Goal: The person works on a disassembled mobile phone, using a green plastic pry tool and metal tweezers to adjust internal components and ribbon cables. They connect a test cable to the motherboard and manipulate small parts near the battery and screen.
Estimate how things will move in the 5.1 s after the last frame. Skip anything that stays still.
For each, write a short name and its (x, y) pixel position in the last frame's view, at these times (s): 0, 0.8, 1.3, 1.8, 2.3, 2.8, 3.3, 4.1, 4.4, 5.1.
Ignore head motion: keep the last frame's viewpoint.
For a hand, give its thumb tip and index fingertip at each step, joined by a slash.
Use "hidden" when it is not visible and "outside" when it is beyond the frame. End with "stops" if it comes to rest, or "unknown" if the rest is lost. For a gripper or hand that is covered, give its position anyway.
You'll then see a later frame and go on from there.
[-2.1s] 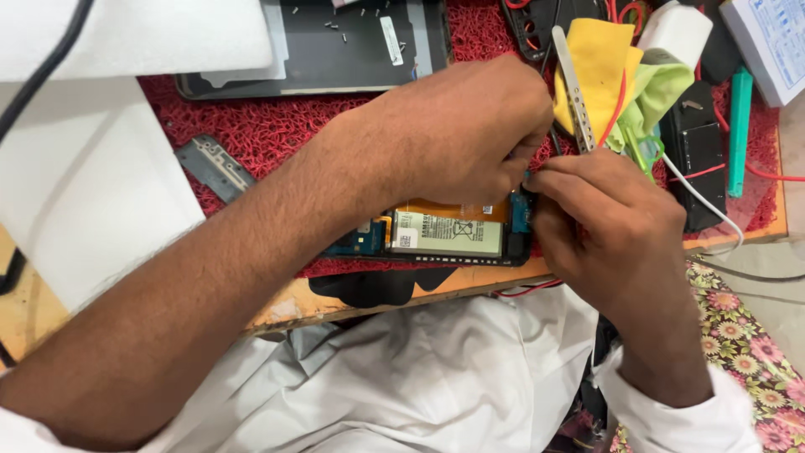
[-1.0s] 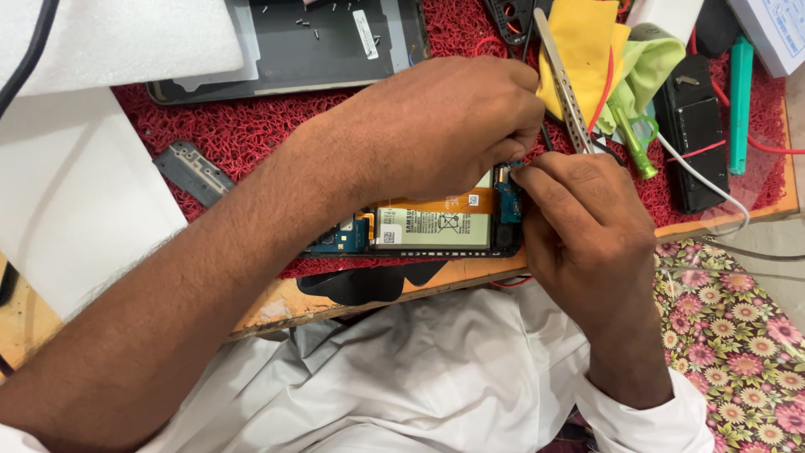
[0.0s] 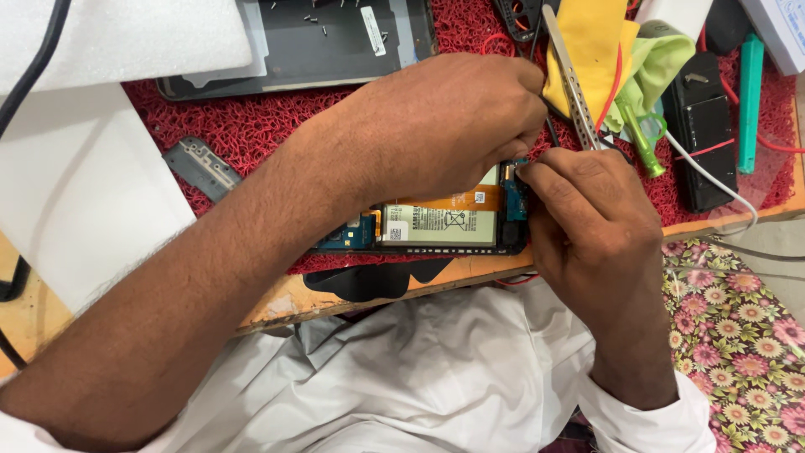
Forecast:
opened smartphone with exposed battery: (416, 208) (416, 208) (416, 208) (416, 208) (416, 208) (416, 208) (416, 208) (415, 207) (413, 206) (397, 205)
left hand: (523, 151)/(505, 147) (514, 148)/(498, 146) (505, 143)/(483, 144) (510, 151)/(490, 143) (506, 146)/(485, 142) (491, 144)/(489, 127) (416, 120)/(417, 126) (383, 135)/(392, 128) (385, 137)/(388, 132) (351, 150)/(386, 92)
right hand: (542, 200)/(526, 164) (542, 194)/(530, 163) (545, 195)/(530, 167) (542, 191)/(529, 163) (546, 188)/(528, 156) (549, 175)/(533, 150) outside (523, 167)/(509, 142) (520, 161)/(507, 140) (500, 169)/(471, 141)

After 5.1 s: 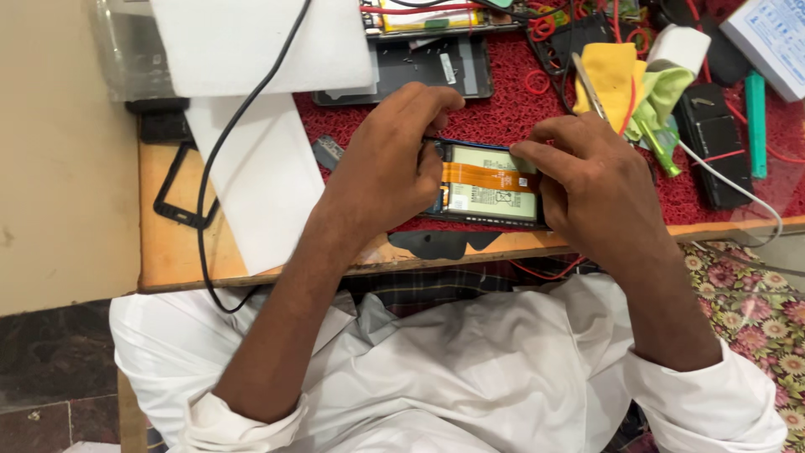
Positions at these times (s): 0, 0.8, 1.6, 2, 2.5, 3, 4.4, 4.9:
left hand: (427, 152)/(456, 108) (420, 154)/(455, 110) (435, 142)/(459, 86) (436, 137)/(455, 77) (409, 149)/(446, 85) (412, 149)/(444, 74) (413, 152)/(447, 67) (413, 147)/(435, 60)
right hand: (541, 172)/(518, 148) (504, 173)/(475, 141) (495, 165)/(456, 139) (488, 167)/(452, 139) (483, 166)/(449, 141) (485, 160)/(449, 140) (487, 160)/(452, 139) (476, 159)/(449, 142)

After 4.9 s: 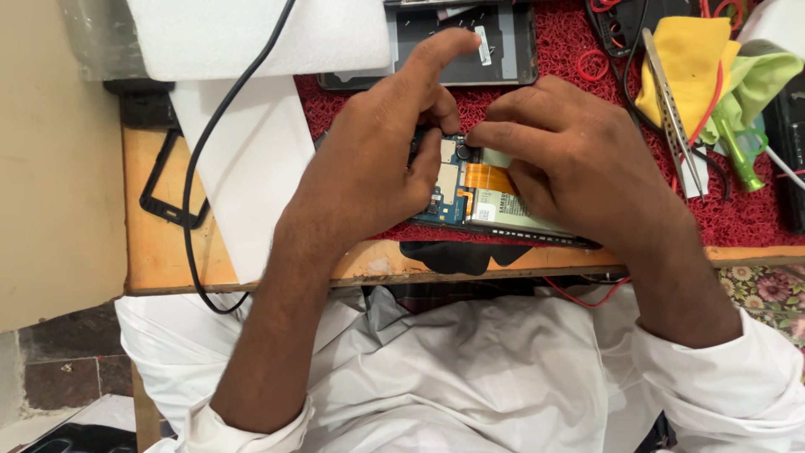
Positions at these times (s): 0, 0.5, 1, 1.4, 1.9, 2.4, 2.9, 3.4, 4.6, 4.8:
left hand: (435, 139)/(468, 36) (439, 140)/(488, 53) (438, 140)/(476, 54) (440, 141)/(470, 31) (448, 137)/(480, 27) (444, 149)/(447, 12) (441, 149)/(448, 22) (440, 149)/(431, 26) (439, 149)/(432, 50) (440, 149)/(399, 31)
right hand: (509, 156)/(478, 135) (526, 152)/(483, 130) (522, 150)/(483, 127) (520, 151)/(485, 125) (512, 149)/(483, 125) (490, 151)/(479, 131) (490, 146)/(479, 128) (488, 144)/(490, 132) (483, 148)/(477, 133) (489, 152)/(478, 134)

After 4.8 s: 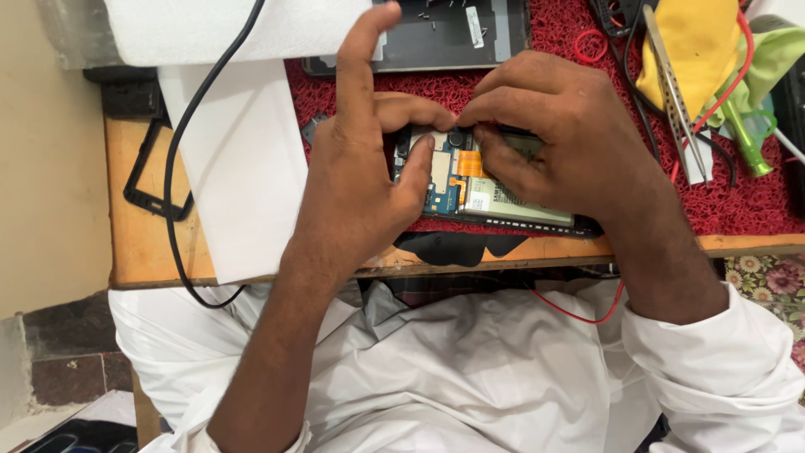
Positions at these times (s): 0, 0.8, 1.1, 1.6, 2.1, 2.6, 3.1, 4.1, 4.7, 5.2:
left hand: (432, 138)/(383, 11) (431, 142)/(389, 11) (433, 142)/(411, 31) (433, 147)/(428, 22) (441, 141)/(420, 6) (440, 140)/outside (445, 142)/(427, 3) (450, 145)/(438, 1) (448, 148)/(447, 15) (444, 146)/(450, 17)
right hand: (483, 139)/(471, 121) (486, 134)/(468, 118) (484, 129)/(472, 112) (484, 130)/(472, 114) (493, 131)/(468, 113) (498, 131)/(468, 113) (503, 133)/(469, 116) (491, 146)/(464, 118) (499, 131)/(478, 116) (489, 126)/(479, 114)

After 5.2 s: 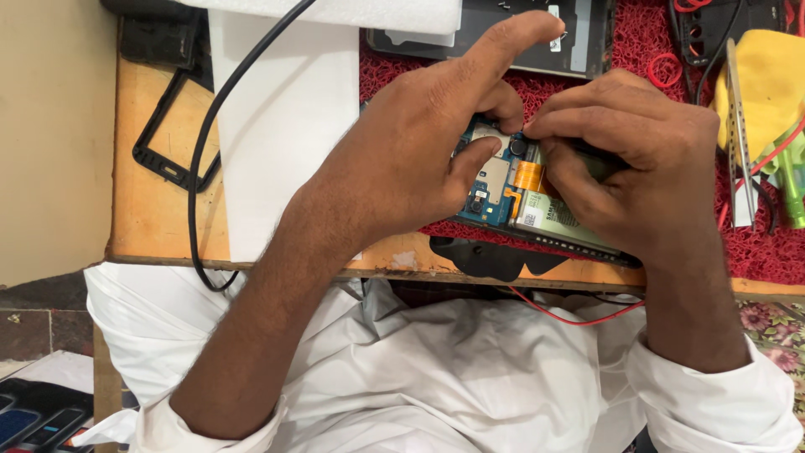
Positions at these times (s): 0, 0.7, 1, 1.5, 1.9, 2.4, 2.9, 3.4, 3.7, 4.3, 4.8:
left hand: (493, 151)/(549, 17) (489, 148)/(527, 2) (491, 150)/(522, 5) (491, 147)/(519, 5) (490, 140)/outside (491, 141)/outside (497, 139)/(531, 1) (495, 141)/(528, 20) (497, 144)/(540, 31) (488, 137)/(547, 16) (483, 132)/(543, 19)
right hand: (544, 138)/(540, 124) (549, 151)/(531, 125) (554, 138)/(538, 127) (546, 145)/(539, 128) (550, 153)/(530, 126) (548, 153)/(531, 127) (546, 146)/(530, 122) (552, 147)/(525, 119) (559, 147)/(537, 128) (552, 131)/(533, 116) (551, 128)/(537, 112)

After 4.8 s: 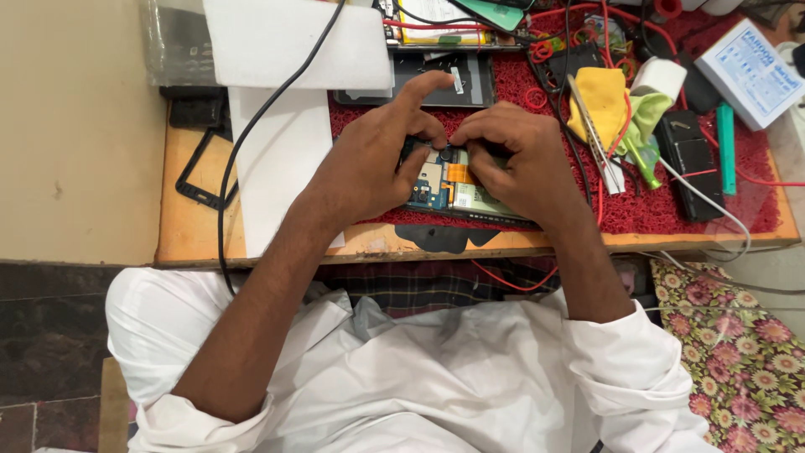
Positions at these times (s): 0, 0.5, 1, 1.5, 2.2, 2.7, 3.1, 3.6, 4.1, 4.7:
left hand: (425, 155)/(445, 75) (426, 159)/(426, 55) (429, 164)/(430, 60) (426, 162)/(438, 70) (425, 160)/(461, 102) (427, 162)/(408, 64) (429, 162)/(408, 60) (428, 157)/(441, 87) (426, 162)/(405, 56) (427, 148)/(400, 44)
right hand: (473, 146)/(459, 136) (471, 160)/(451, 145) (463, 153)/(461, 137) (462, 158)/(459, 141) (465, 158)/(459, 140) (467, 165)/(455, 145) (466, 154)/(463, 143) stops

